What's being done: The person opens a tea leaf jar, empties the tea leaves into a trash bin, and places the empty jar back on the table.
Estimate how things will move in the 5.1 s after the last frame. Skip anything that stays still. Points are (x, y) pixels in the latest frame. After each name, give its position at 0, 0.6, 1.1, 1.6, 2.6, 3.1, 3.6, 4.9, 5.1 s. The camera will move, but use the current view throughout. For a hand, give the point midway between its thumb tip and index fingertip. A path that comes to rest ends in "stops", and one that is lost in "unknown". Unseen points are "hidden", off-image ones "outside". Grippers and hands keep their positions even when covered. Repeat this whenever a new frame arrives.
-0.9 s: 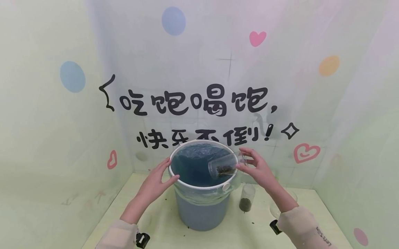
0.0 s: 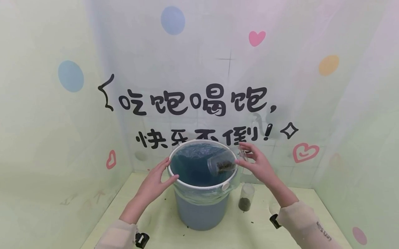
wide clear plastic jar: (227, 162) (224, 156) (222, 154) (223, 157) (244, 138) (266, 133) (274, 133) (277, 159) (276, 163)
right hand: (232, 151) (227, 145) (226, 146) (226, 149) (250, 143) (268, 141) (274, 146) (267, 163) (265, 166)

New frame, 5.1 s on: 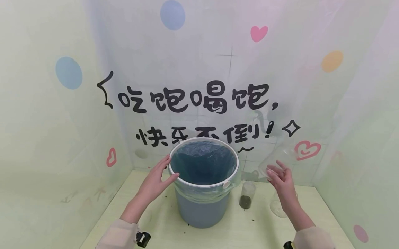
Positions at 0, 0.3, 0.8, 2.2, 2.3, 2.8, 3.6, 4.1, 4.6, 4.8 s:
wide clear plastic jar: (277, 162) (275, 168) (271, 180) (271, 197) (270, 198) (272, 202) (273, 208) stops
right hand: (266, 165) (264, 171) (260, 183) (262, 200) (263, 201) (264, 204) (267, 214) (267, 207) (269, 199) (269, 197)

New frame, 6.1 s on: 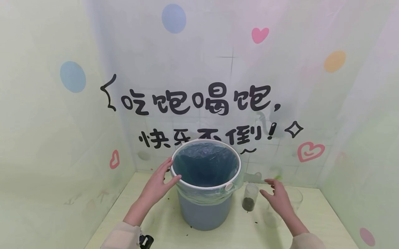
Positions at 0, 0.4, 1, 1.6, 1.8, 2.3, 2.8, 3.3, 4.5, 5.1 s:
slim clear tea leaf jar: (250, 198) (250, 198) (250, 198) (250, 198) (251, 197) (250, 197) (250, 198) (250, 198) (251, 198) (251, 186)
small clear jar lid: (252, 188) (252, 188) (252, 188) (252, 188) (252, 188) (252, 188) (252, 188) (252, 188) (253, 188) (254, 176)
right hand: (258, 185) (253, 187) (251, 193) (249, 194) (249, 194) (247, 196) (246, 197) (245, 198) (245, 199) (245, 185)

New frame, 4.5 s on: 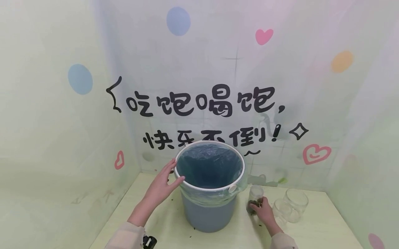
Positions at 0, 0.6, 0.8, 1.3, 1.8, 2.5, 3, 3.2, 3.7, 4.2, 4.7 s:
slim clear tea leaf jar: (255, 200) (255, 189) (255, 181) (256, 170) (246, 168) (239, 177) (236, 177) stops
small clear jar lid: (257, 190) (258, 178) (258, 170) (255, 157) (237, 159) (226, 170) (220, 171) (222, 169) (221, 173) (219, 175) (219, 175)
right hand: (249, 201) (249, 187) (249, 181) (249, 167) (239, 170) (229, 178) (229, 177) (229, 177) (228, 178) stops

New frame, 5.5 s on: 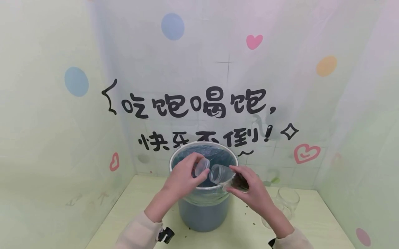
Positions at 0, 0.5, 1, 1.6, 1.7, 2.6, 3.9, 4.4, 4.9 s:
slim clear tea leaf jar: (229, 178) (237, 178) stops
small clear jar lid: (201, 167) (177, 160) (150, 165) (144, 187) (143, 191) (158, 224) stops
left hand: (201, 165) (175, 158) (150, 162) (144, 184) (144, 189) (154, 224) (153, 202) (159, 182) (167, 168)
right hand: (223, 178) (230, 178) (232, 178) stops

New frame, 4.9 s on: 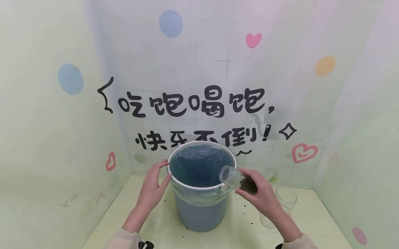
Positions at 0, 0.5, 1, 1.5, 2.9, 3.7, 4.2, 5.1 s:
slim clear tea leaf jar: (238, 180) (239, 175) (233, 152) (229, 151) (227, 157) (232, 153) (258, 146) (283, 179)
right hand: (231, 181) (232, 174) (232, 154) (227, 145) (226, 147) (236, 146) (258, 149) (276, 181)

